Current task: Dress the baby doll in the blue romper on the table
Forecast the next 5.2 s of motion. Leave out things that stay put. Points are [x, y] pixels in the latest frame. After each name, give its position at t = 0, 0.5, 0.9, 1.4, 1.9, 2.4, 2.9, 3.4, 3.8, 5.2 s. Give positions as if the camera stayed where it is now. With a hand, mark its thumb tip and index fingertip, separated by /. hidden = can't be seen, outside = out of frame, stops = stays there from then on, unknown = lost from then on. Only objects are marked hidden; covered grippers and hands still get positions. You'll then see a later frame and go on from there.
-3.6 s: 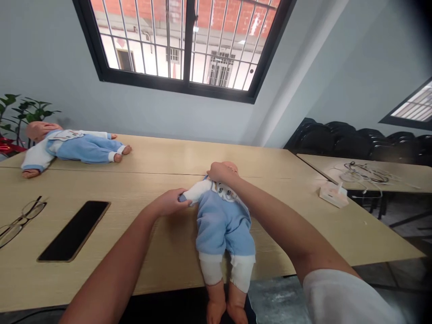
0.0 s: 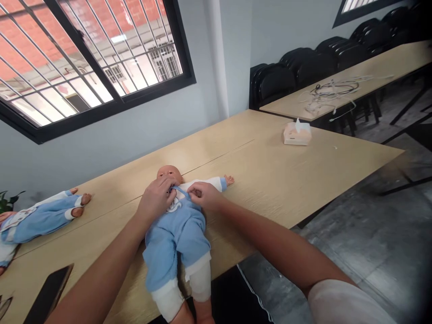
baby doll: [175, 227] [175, 228] [175, 225] [175, 223] [171, 220] [167, 221] [163, 223] [166, 223] [167, 221] [157, 212]
blue romper: [176, 232] [176, 237] [176, 234] [176, 230] [173, 226] [169, 229] [165, 232] [168, 231] [169, 229] hidden
right hand: [191, 194]/[188, 194] [167, 202]/[168, 199] unknown

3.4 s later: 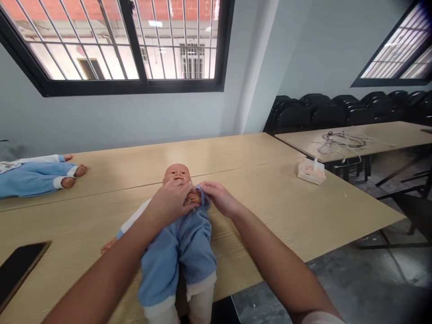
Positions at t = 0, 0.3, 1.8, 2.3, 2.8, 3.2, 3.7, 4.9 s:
baby doll: [178, 227] [179, 225] [175, 214] [174, 210] [186, 213] [186, 214] [183, 214] [182, 218]
blue romper: [179, 237] [180, 234] hidden [173, 217] [188, 229] [189, 225] [180, 220] [179, 225]
left hand: [196, 202]/[192, 194] [195, 202]/[189, 199] [172, 179]/[175, 168] [173, 177]/[176, 168] [224, 210]/[222, 210] [197, 229]/[203, 220] [143, 261]/[146, 253] [148, 294]/[149, 292]
right hand: [199, 186]/[198, 192] [204, 190]/[209, 197] unknown

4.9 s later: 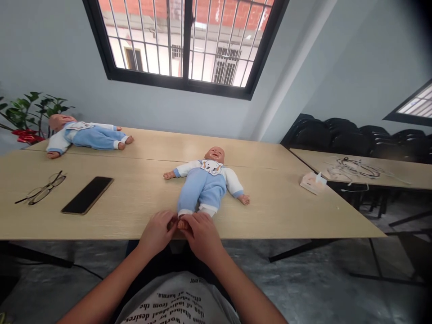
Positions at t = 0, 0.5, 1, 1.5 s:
left hand: [177, 221]/[177, 221] [198, 243]/[204, 234] [200, 243]/[200, 231] [196, 233]/[196, 224]
right hand: [183, 229]/[181, 221] [214, 211]/[212, 210] [213, 226]/[213, 225] [208, 229]/[206, 233]

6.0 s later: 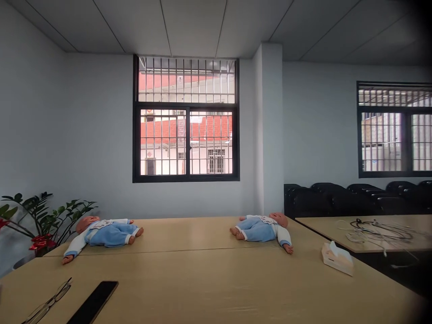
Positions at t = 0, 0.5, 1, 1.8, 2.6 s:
baby doll: [262, 229] [262, 229] [262, 229] [262, 229] [253, 227]

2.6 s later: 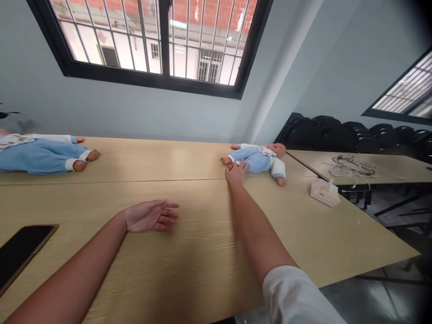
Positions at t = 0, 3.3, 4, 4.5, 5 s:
baby doll: [255, 158] [211, 202] [213, 197] [208, 207] [198, 222]
blue romper: [252, 160] [212, 210] [213, 206] [207, 217] [196, 234]
left hand: [166, 199]/[178, 206] [179, 205]/[187, 192] [187, 187]/[185, 186] [196, 191]/[201, 187] [194, 190]/[206, 186]

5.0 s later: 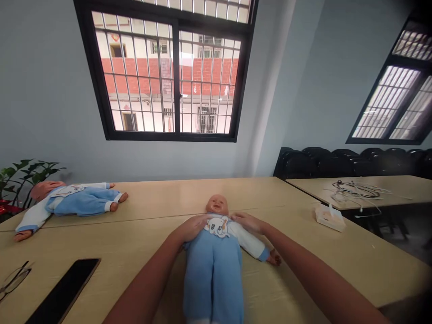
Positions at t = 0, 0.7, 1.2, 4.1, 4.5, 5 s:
baby doll: [215, 248] [220, 259] [222, 261] [229, 255] stops
blue romper: [215, 258] [219, 274] [224, 276] [422, 316] [288, 229] [230, 221]
left hand: [209, 219]/[218, 216] [213, 225]/[216, 225] [214, 229]/[215, 223] [221, 229]/[222, 228] [242, 266]/[235, 232] [190, 197]/[190, 193]
right hand: [231, 216]/[229, 222] [272, 264]/[267, 254] [264, 260]/[260, 258] [418, 222]/outside [284, 163]/[299, 179] [254, 169]/[262, 183]

